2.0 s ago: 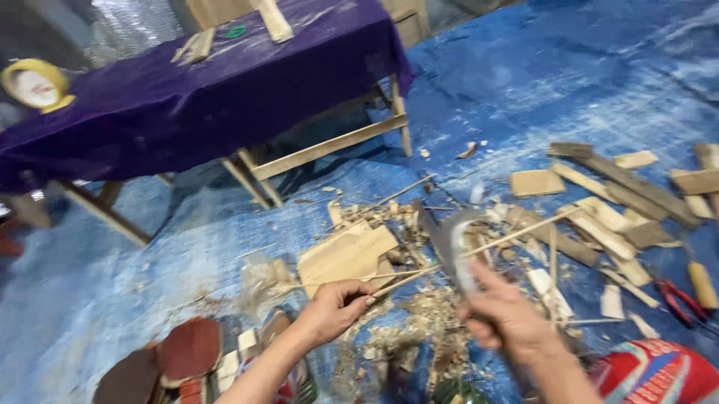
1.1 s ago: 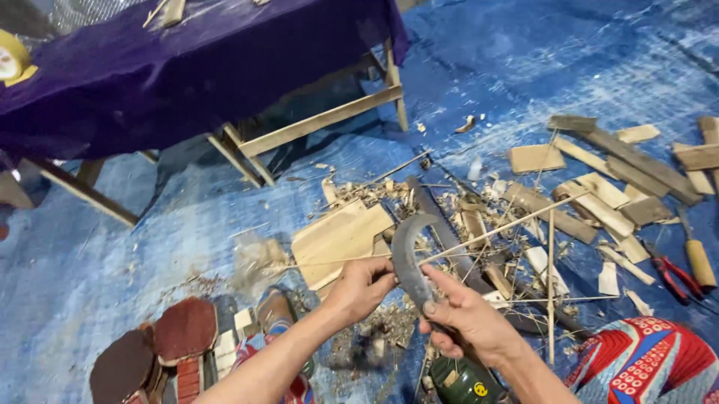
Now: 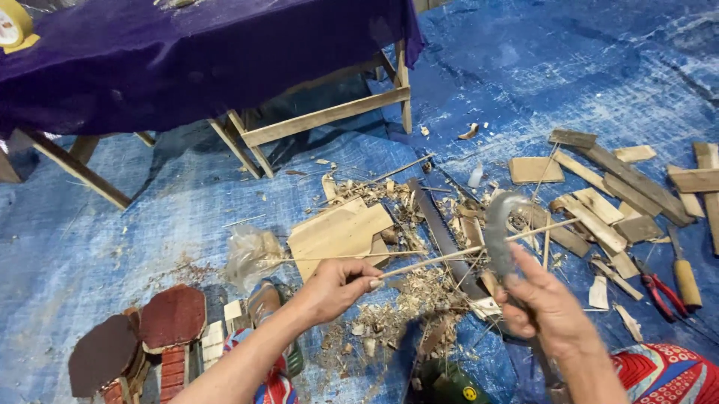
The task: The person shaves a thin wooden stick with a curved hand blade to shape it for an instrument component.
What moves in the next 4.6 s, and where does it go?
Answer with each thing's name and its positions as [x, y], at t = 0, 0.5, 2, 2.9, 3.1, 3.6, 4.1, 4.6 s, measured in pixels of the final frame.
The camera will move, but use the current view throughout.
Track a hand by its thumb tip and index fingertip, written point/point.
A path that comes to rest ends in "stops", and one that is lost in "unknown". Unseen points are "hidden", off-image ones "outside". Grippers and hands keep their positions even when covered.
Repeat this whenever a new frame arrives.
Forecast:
thin wooden stick: [467, 251] [453, 259] [461, 267] [429, 276] [419, 281] [426, 287] [409, 287] [393, 288]
curved hand blade: [507, 275] [527, 272] [435, 311] [513, 280] [514, 283] [410, 328] [440, 314] [493, 287]
left hand: [375, 281]/[385, 282] [359, 287]/[368, 284] [385, 302]/[390, 292] [350, 305]/[352, 297] [348, 307]/[355, 301] [377, 308]/[380, 309] [383, 306]/[381, 298] [361, 306]/[364, 296]
right hand: [506, 285]/[502, 243] [529, 280]/[527, 245] [434, 319]/[427, 278] [512, 290]/[508, 252] [514, 293]/[513, 253] [411, 340]/[405, 295] [438, 324]/[439, 278] [496, 298]/[497, 261]

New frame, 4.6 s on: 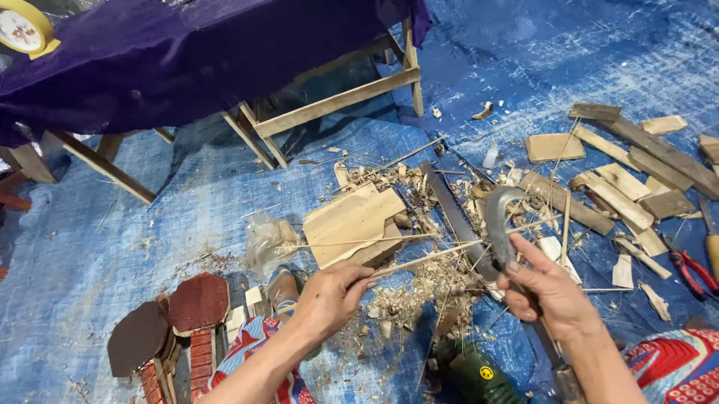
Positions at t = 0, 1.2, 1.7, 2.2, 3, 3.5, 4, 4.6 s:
thin wooden stick: [404, 265] [392, 276] [376, 273] [402, 273] [389, 275] [387, 280] [392, 269] [394, 270]
curved hand blade: [507, 263] [435, 295] [493, 276] [459, 292] [513, 270] [533, 265] [510, 269] [532, 267]
left hand: [374, 282]/[377, 273] [391, 281]/[396, 275] [376, 280]/[381, 271] [394, 283]/[396, 272] [378, 284]/[383, 275] [379, 287]/[382, 282] [380, 277]/[382, 280] [382, 277]/[385, 277]
right hand: [510, 272]/[511, 237] [431, 306]/[421, 263] [490, 282]/[494, 236] [462, 300]/[464, 244] [515, 273]/[523, 231] [536, 269]/[530, 248] [516, 278]/[533, 226] [536, 277]/[538, 233]

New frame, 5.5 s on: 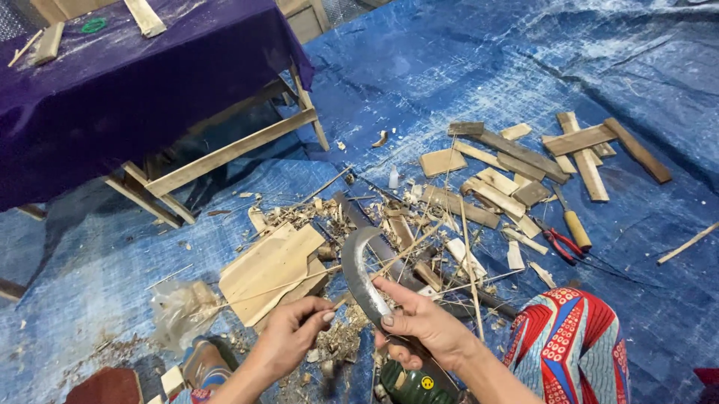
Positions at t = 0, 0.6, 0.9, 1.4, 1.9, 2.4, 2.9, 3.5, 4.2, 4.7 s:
thin wooden stick: [380, 272] [424, 237] [429, 235] [428, 236] [430, 238] [418, 252] [403, 266] [361, 296] [405, 248] [426, 240]
curved hand blade: [379, 314] [369, 328] [387, 311] [388, 313] [386, 313] [391, 311] [368, 329] [482, 256] [360, 342] [373, 337]
left hand: [331, 314]/[337, 318] [341, 307]/[347, 318] [336, 304]/[346, 297] [333, 310]/[348, 294] [333, 312]/[343, 299] [317, 325]/[329, 305] [300, 337]/[311, 318] [252, 367]/[265, 346] [313, 328]/[328, 327] [330, 322]/[329, 333]
right hand: [383, 325]/[372, 280] [370, 340]/[362, 287] [390, 322]/[382, 277] [391, 323]/[381, 279] [391, 327]/[382, 278] [394, 320]/[384, 279] [372, 341]/[360, 295] [478, 264]/[473, 232] [363, 354]/[352, 304] [375, 348]/[364, 299]

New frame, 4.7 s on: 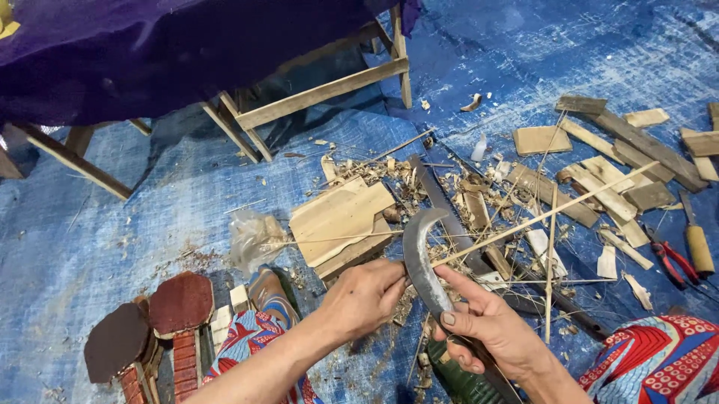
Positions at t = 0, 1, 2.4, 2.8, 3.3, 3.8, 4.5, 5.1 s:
thin wooden stick: [528, 223] [498, 215] [517, 233] [479, 254] [485, 249] [431, 270] [506, 218] [520, 233]
curved hand blade: [440, 309] [415, 318] [437, 317] [526, 271] [444, 309] [582, 260] [420, 319] [428, 322]
left hand: [401, 283]/[398, 294] [383, 282]/[369, 303] [397, 297]/[387, 317] [358, 307]/[373, 303] [367, 306]/[380, 300] [308, 310]/[324, 310] [392, 285]/[380, 301] [396, 290]/[398, 305]
right hand: [443, 320]/[436, 269] [418, 329]/[411, 274] [440, 332]/[434, 279] [528, 281]/[530, 236] [448, 324]/[438, 276] [581, 270]/[580, 220] [425, 334]/[427, 272] [430, 337]/[424, 281]

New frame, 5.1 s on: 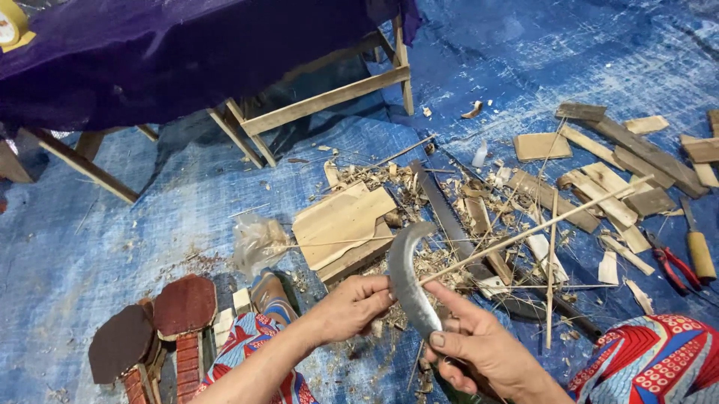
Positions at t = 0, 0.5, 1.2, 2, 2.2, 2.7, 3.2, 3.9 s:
thin wooden stick: [519, 237] [513, 242] [491, 248] [457, 246] [467, 251] [403, 250] [479, 244] [490, 249]
curved hand blade: [429, 325] [445, 316] [447, 307] [457, 304] [462, 293] [595, 261] [424, 320] [480, 289]
left hand: [397, 293]/[400, 308] [391, 301]/[410, 290] [378, 298]/[397, 290] [346, 296]/[362, 289] [347, 297]/[366, 293] [304, 294]/[320, 292] [392, 290]/[392, 301] [376, 296]/[395, 289]
right hand: [432, 340]/[426, 285] [451, 332]/[441, 278] [450, 323]/[442, 271] [457, 314]/[455, 266] [462, 307]/[463, 258] [593, 267]/[591, 228] [427, 337]/[424, 276] [481, 301]/[483, 253]

